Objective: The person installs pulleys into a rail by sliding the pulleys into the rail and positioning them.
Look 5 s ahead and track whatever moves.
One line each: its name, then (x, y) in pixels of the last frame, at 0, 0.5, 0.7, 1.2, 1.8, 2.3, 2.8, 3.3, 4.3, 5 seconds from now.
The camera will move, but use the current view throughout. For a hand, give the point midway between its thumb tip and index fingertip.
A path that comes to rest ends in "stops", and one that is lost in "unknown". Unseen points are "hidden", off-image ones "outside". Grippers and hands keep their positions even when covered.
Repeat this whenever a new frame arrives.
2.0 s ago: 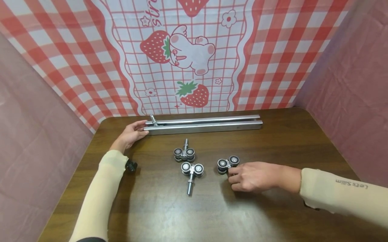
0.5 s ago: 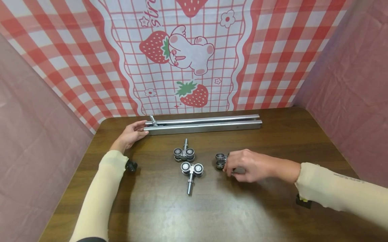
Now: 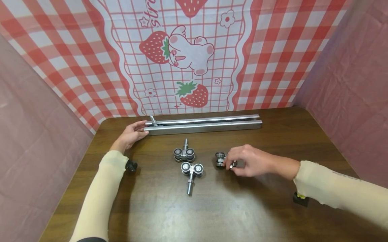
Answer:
metal four-wheel pulley with bolt: (223, 160) (224, 156) (226, 156) (227, 156) (227, 156) (226, 156) (226, 157) (225, 156) (225, 156) (229, 148)
right hand: (233, 168) (232, 154) (230, 149) (230, 146) (229, 144) (231, 144) (230, 147) (230, 149) (229, 147) (234, 140)

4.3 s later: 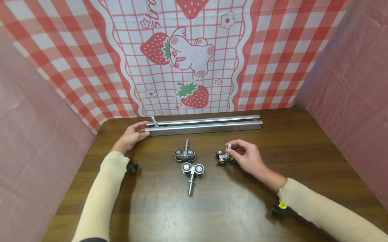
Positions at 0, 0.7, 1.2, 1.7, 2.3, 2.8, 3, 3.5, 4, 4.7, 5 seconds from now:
metal four-wheel pulley with bolt: (226, 157) (229, 149) (231, 143) (234, 139) (242, 131) (248, 126) (251, 124) (258, 122) (263, 118) (271, 114) (273, 113)
right hand: (229, 148) (234, 140) (235, 134) (237, 129) (246, 121) (252, 116) (255, 114) (263, 111) (268, 106) (277, 103) (279, 101)

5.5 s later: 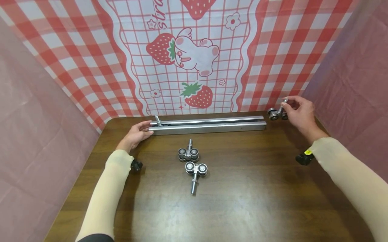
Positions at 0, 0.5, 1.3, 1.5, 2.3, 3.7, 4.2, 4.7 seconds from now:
metal four-wheel pulley with bolt: (279, 113) (276, 115) (271, 123) (272, 123) (270, 122) (262, 120) (259, 120) (250, 120)
right hand: (285, 102) (283, 104) (278, 111) (278, 112) (276, 112) (267, 110) (264, 110) (254, 111)

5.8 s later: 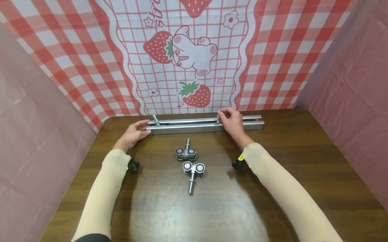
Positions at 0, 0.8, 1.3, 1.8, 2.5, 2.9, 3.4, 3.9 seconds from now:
metal four-wheel pulley with bolt: (218, 120) (204, 121) (191, 121) (182, 120) stops
right hand: (222, 112) (208, 114) (198, 113) (190, 114) (192, 112) (194, 112) (200, 117) (197, 130)

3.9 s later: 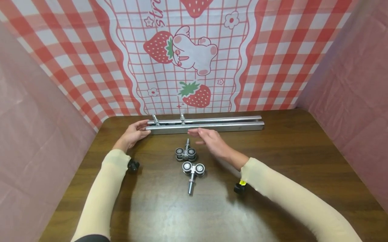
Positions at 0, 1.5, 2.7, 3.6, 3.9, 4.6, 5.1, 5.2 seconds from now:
right hand: (197, 130) (191, 181) (198, 188) (198, 185) (198, 179) (198, 164) (198, 156) (198, 155)

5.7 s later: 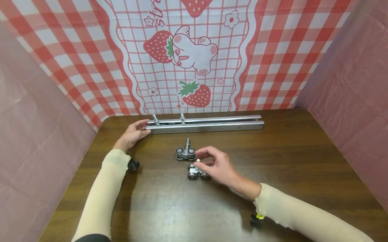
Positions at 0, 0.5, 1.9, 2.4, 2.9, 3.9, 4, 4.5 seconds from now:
metal four-wheel pulley with bolt: (197, 171) (196, 171) (205, 157) (215, 147) (227, 138) (244, 124) (247, 122) (256, 113)
right hand: (199, 158) (198, 164) (207, 148) (219, 137) (230, 129) (250, 111) (253, 109) (262, 99)

